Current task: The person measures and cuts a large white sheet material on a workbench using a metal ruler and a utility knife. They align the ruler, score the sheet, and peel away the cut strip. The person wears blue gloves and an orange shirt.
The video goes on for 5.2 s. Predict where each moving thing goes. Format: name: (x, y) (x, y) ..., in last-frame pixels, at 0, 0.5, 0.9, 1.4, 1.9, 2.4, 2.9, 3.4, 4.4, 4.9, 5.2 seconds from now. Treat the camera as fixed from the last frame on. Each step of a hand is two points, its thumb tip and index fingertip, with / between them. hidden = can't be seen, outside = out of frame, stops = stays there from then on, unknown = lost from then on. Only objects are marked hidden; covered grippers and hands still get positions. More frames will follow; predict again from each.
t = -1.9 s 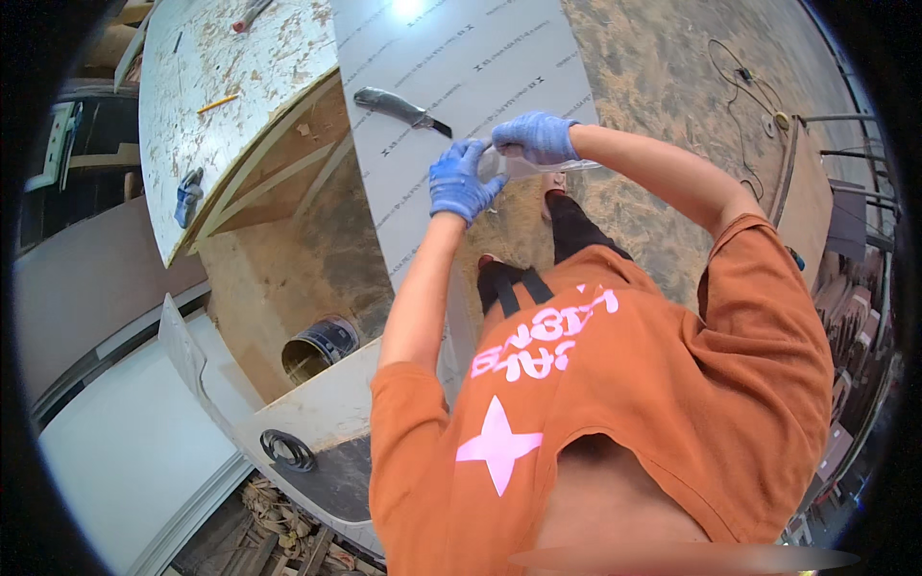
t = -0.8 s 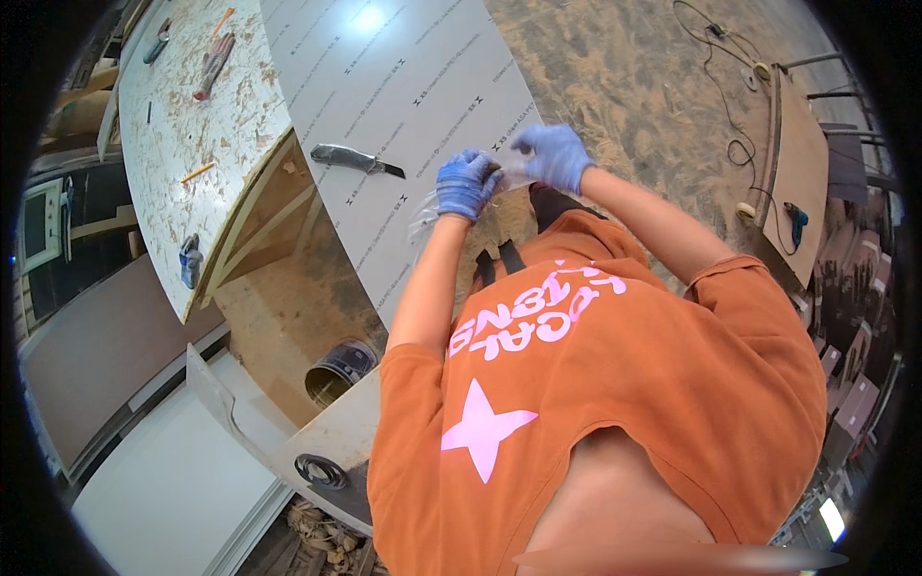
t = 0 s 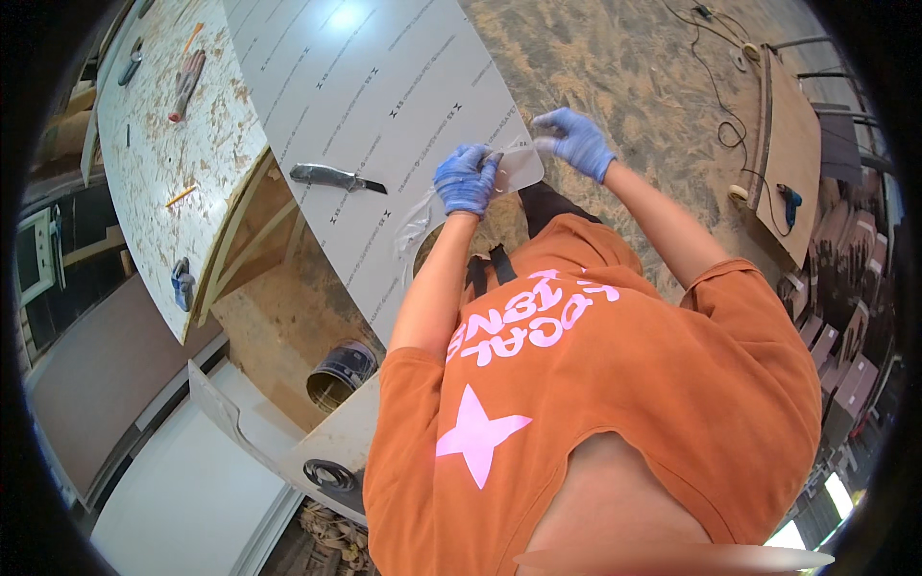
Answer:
clear protective plastic film: (513, 150) (481, 133) (496, 128) (483, 117) (479, 100) (480, 84) (462, 80) (456, 63) (438, 42) (444, 17) (440, 18)
left hand: (498, 157)/(488, 155) (499, 157)/(478, 142) (497, 127)/(485, 130) (505, 129)/(477, 112) (482, 107)/(473, 108) (483, 84)/(473, 88) (490, 83)/(457, 79) (460, 71)/(452, 78) (455, 35)/(440, 42) (448, 26)/(439, 34) (442, 21)/(434, 29)
right hand: (534, 140)/(536, 123) (482, 121)/(476, 119) (532, 109)/(530, 93) (493, 104)/(490, 102) (487, 93)/(480, 88) (493, 41)/(493, 38) (467, 68)/(461, 71) (469, 52)/(462, 50) (443, 28)/(443, 26) (437, 5)/(427, 6) (440, 7)/(436, 11)

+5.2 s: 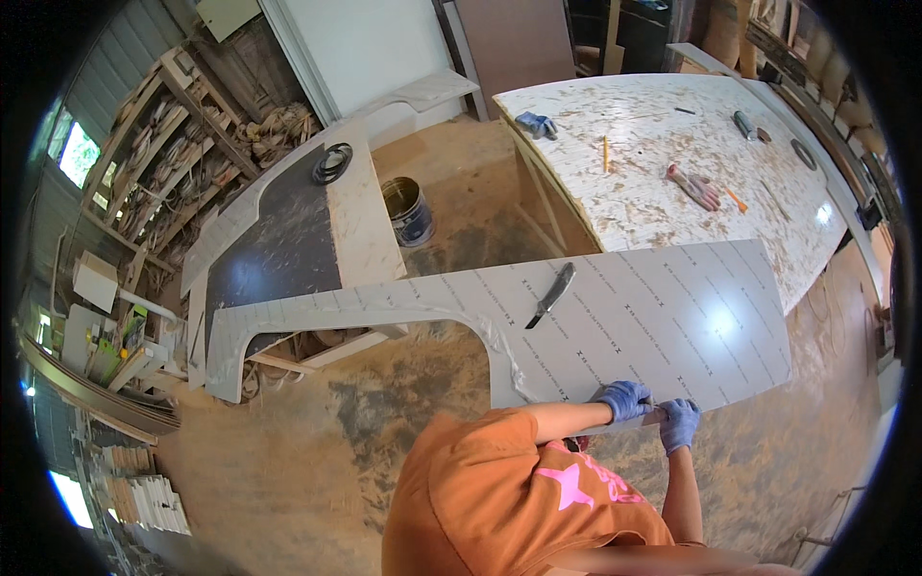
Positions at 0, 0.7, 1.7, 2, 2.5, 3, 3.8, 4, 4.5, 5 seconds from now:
clear protective plastic film: (653, 409) (657, 407) (660, 404) (660, 396) (661, 401) (669, 402) (679, 402) stops
left hand: (648, 410)/(645, 402) (657, 404)/(652, 396) (657, 403)/(655, 397) (657, 397)/(656, 391) (655, 399)/(651, 393) (667, 406)/(668, 397) (672, 402)/(670, 394) (672, 402)/(670, 394) (673, 407)/(673, 398) (681, 400)/(677, 392)
right hand: (662, 411)/(660, 408) (663, 408)/(664, 406) (662, 411)/(668, 406) (668, 402)/(667, 398) (665, 411)/(674, 412) (676, 406)/(678, 404) (689, 407)/(690, 408) (674, 412)/(679, 416) (689, 410)/(691, 414) (683, 409)/(687, 404)

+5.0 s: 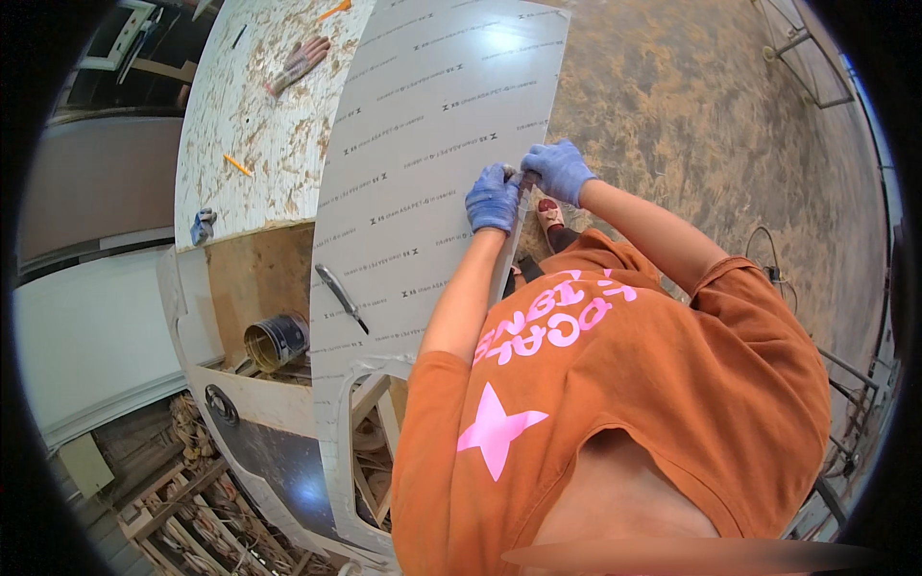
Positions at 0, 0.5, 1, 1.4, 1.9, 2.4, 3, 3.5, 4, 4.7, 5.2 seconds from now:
clear protective plastic film: (523, 176) (530, 155) (524, 163) (524, 166) (516, 161) (505, 179) (497, 176) (514, 162) (511, 163) (513, 160) (545, 51)
thin torn strip of clear film: hidden hidden hidden hidden hidden hidden (498, 94) (572, 54) hidden hidden hidden
left hand: (518, 175)/(507, 175) (527, 166)/(516, 162) (524, 163)/(513, 161) (521, 177)/(510, 171) (513, 176)/(498, 174) (499, 201)/(488, 203) (480, 196)/(476, 202) (514, 172)/(500, 165) (507, 168)/(498, 167) (506, 166)/(498, 164) (543, 57)/(541, 39)
right hand: (530, 178)/(527, 168) (532, 141)/(534, 138) (530, 168)/(536, 160) (534, 156)/(533, 150) (525, 148)/(524, 142) (527, 163)/(514, 149) (511, 93)/(512, 90) (570, 52)/(569, 57) outside outside (591, 56)/(582, 66)

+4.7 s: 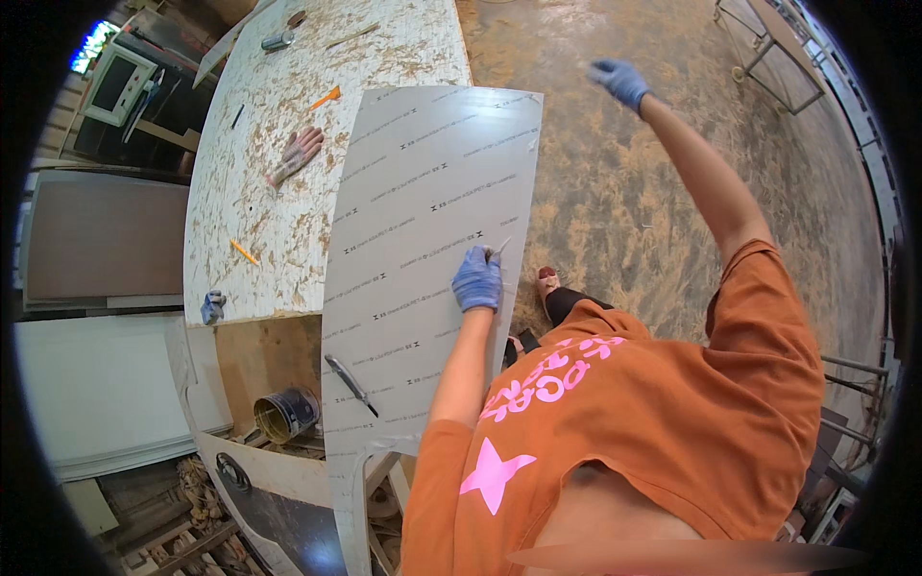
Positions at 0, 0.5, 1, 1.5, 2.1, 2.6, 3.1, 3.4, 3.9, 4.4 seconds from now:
clear protective plastic film: (500, 249) (521, 137) (521, 113) (509, 123) (512, 125) (516, 120) (521, 110) (510, 117) (509, 140) (496, 129)
thin torn strip of clear film: hidden hidden (569, 151) (589, 99) (583, 97) (555, 84) (525, 72) (507, 65) (506, 56) (505, 47)
left hand: (494, 255)/(487, 254) (520, 143)/(517, 125) (512, 109)/(512, 102) (505, 133)/(499, 121) (513, 146)/(506, 128) (533, 134)/(513, 122) (519, 116)/(508, 122) (514, 120)/(508, 125) (536, 166)/(517, 161) (498, 159)/(488, 170)
right hand: (583, 66)/(590, 61) (566, 131)/(559, 142) (567, 150)/(563, 156) (532, 119)/(537, 117) (532, 115)/(537, 112) (523, 119)/(527, 125) (527, 105)/(513, 95) (517, 115)/(501, 111) (501, 120)/(504, 119) (487, 93)/(478, 101)

